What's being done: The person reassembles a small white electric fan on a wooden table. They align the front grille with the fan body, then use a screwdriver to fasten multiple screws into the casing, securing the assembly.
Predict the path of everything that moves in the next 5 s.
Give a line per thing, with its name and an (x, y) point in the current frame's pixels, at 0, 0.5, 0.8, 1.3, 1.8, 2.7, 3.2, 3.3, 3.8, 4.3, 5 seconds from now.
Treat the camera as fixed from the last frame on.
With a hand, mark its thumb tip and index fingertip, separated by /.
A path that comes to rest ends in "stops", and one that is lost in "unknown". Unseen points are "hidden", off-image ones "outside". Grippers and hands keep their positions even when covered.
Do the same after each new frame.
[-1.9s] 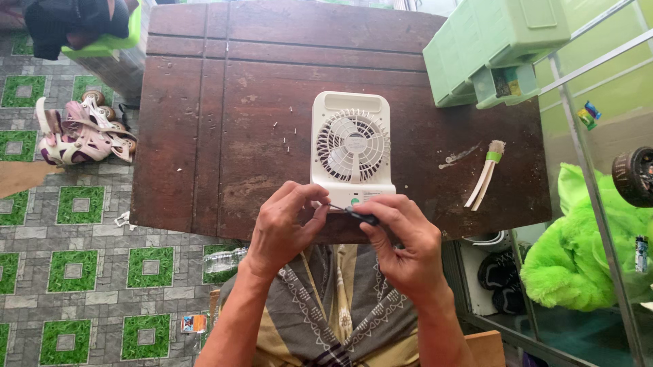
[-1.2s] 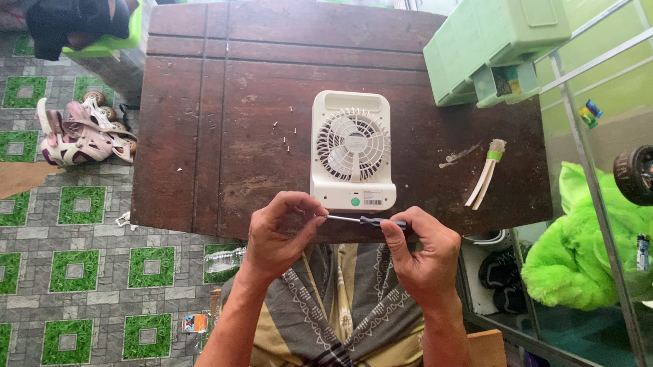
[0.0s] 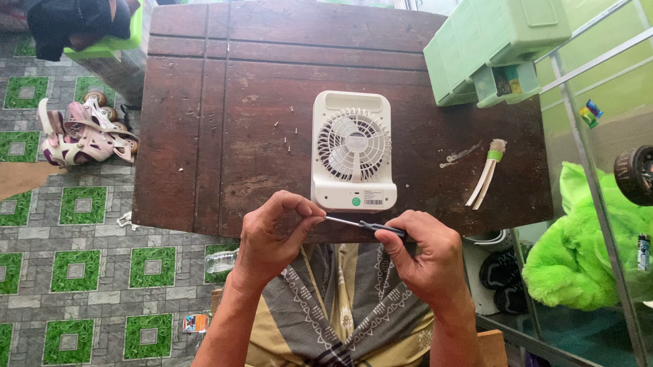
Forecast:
black-handled screwdriver: (366, 225) (365, 222) (367, 222) (368, 225) (368, 229) (357, 210) (339, 188) (337, 189) (334, 188) (331, 195) (328, 193)
small silver screw: (323, 217) (323, 215) (326, 214) (326, 219) (329, 221) (328, 202) hidden hidden hidden hidden hidden
left hand: (317, 218)/(306, 212) (315, 217)/(304, 210) (317, 217)/(314, 210) (318, 221)/(312, 216) (320, 222)/(313, 217) (327, 204)/(328, 194) (326, 197)/(326, 182) (325, 197)/(325, 182) (323, 198)/(324, 178) (315, 199)/(319, 177) (322, 199)/(322, 188)
right hand: (377, 232)/(389, 227) (376, 235)/(381, 216) (375, 233)/(381, 220) (378, 231)/(389, 220) (376, 234)/(388, 226) (356, 218)/(366, 200) (335, 197)/(338, 178) (332, 197)/(334, 178) (331, 198)/(331, 180) (321, 202)/(331, 190) (329, 207)/(325, 179)

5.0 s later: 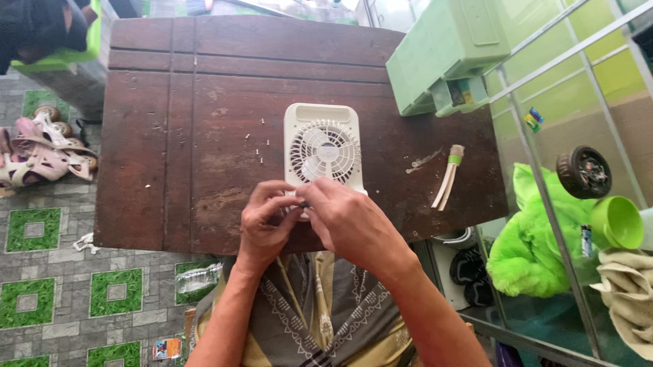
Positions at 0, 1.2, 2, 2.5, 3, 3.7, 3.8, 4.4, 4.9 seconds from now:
right hand: (306, 217)/(302, 189) (288, 217)/(310, 194) (292, 216)/(309, 191) (290, 210)/(314, 203) (301, 214)/(307, 196) (312, 212)/(300, 197) (303, 211)/(304, 199) (291, 214)/(307, 194) (296, 208)/(306, 197)

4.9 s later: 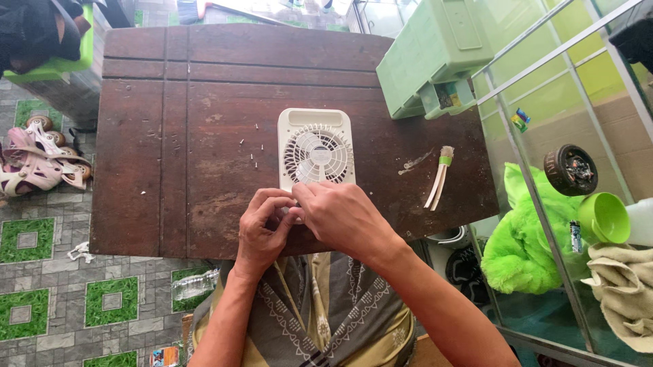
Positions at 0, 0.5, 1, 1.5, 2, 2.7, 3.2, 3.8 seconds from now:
black-handled screwdriver: (297, 205) (291, 205) (339, 195) (362, 221) (334, 226) (326, 231) (324, 233) (323, 238)
small silver screw: (256, 164) (256, 164) (256, 164) (261, 163) (268, 180) (279, 210) (281, 214) (283, 220)
left hand: (297, 210)/(292, 203) (295, 210)/(292, 202) (252, 182)/(248, 171) (266, 165)/(258, 164) (261, 201)/(271, 190) (261, 208)/(275, 208) (268, 212)/(282, 209) (275, 216)/(283, 214)
right hand: (293, 210)/(302, 200) (286, 207)/(307, 204) (342, 195)/(358, 192) (378, 219)/(383, 223) (350, 240)/(354, 223) (344, 250)/(349, 232) (341, 251)/(347, 233) (342, 251)/(344, 237)

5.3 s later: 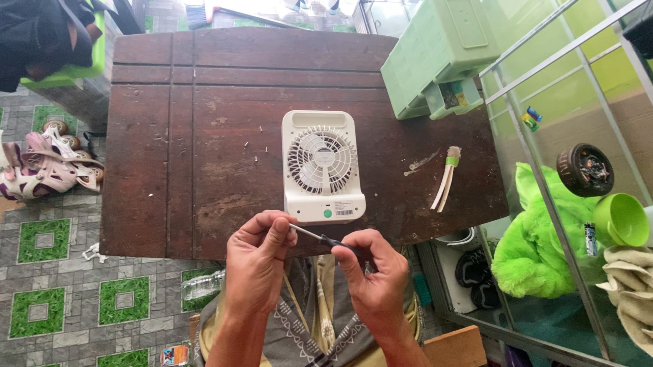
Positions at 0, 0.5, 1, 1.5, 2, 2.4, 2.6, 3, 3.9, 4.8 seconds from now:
black-handled screwdriver: (329, 241) (333, 254) (379, 232) (410, 221) (390, 222) (390, 219) (385, 221) (389, 224) (381, 209) (372, 199)
small silver screw: (289, 224) (296, 234) (343, 235) (367, 212) (351, 210) (354, 214) (348, 207) (351, 217) hidden hidden
left hand: (280, 222)/(286, 220) (289, 230)/(294, 231) (337, 236)/(337, 232) (358, 212)/(361, 208) (343, 209)/(348, 206) (350, 216)/(351, 209) (345, 211)/(348, 202) (345, 217)/(345, 211) (366, 207)/(365, 205) (356, 212)/(354, 204)
right hand: (336, 248)/(344, 249) (352, 244)/(343, 276) (385, 236)/(394, 221) (423, 227)/(433, 221) (400, 232)/(410, 218) (403, 223)/(405, 211) (396, 230)/(400, 216) (402, 232)/(406, 216) (377, 215)/(380, 196) (368, 208)/(369, 187)

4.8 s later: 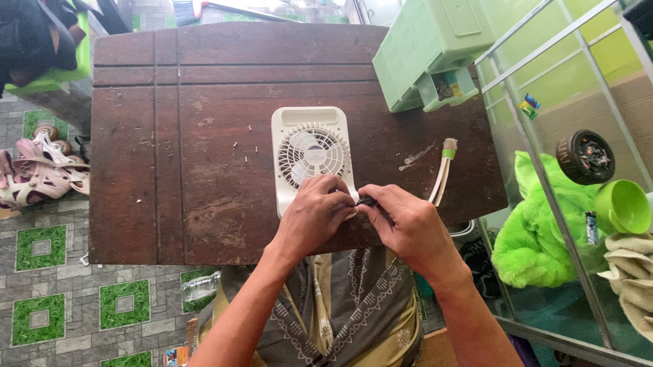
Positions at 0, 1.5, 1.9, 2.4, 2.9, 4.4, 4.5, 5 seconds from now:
right hand: (362, 210)/(363, 188) (359, 213)/(366, 202) (350, 210)/(376, 207) (355, 205)/(377, 207) (366, 214)/(366, 200) (352, 208)/(366, 202) (348, 204)/(368, 203) (356, 210)/(362, 199)

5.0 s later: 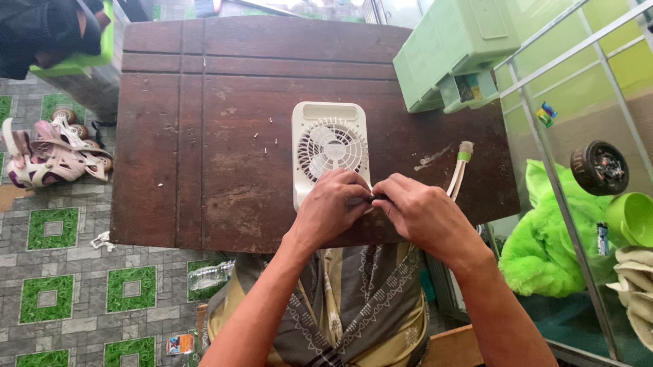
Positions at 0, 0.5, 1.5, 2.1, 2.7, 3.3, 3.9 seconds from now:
left hand: (368, 208)/(367, 199) (368, 208)/(366, 200) (367, 208)/(366, 200) (367, 207)/(367, 201) (367, 208)/(366, 202) (364, 208)/(364, 200) (344, 202)/(350, 187)
right hand: (374, 203)/(381, 193) (373, 208)/(381, 190) (375, 207)/(382, 193) (369, 197)/(394, 207) (370, 202)/(384, 197) (364, 197)/(393, 204) (388, 194)/(405, 193)

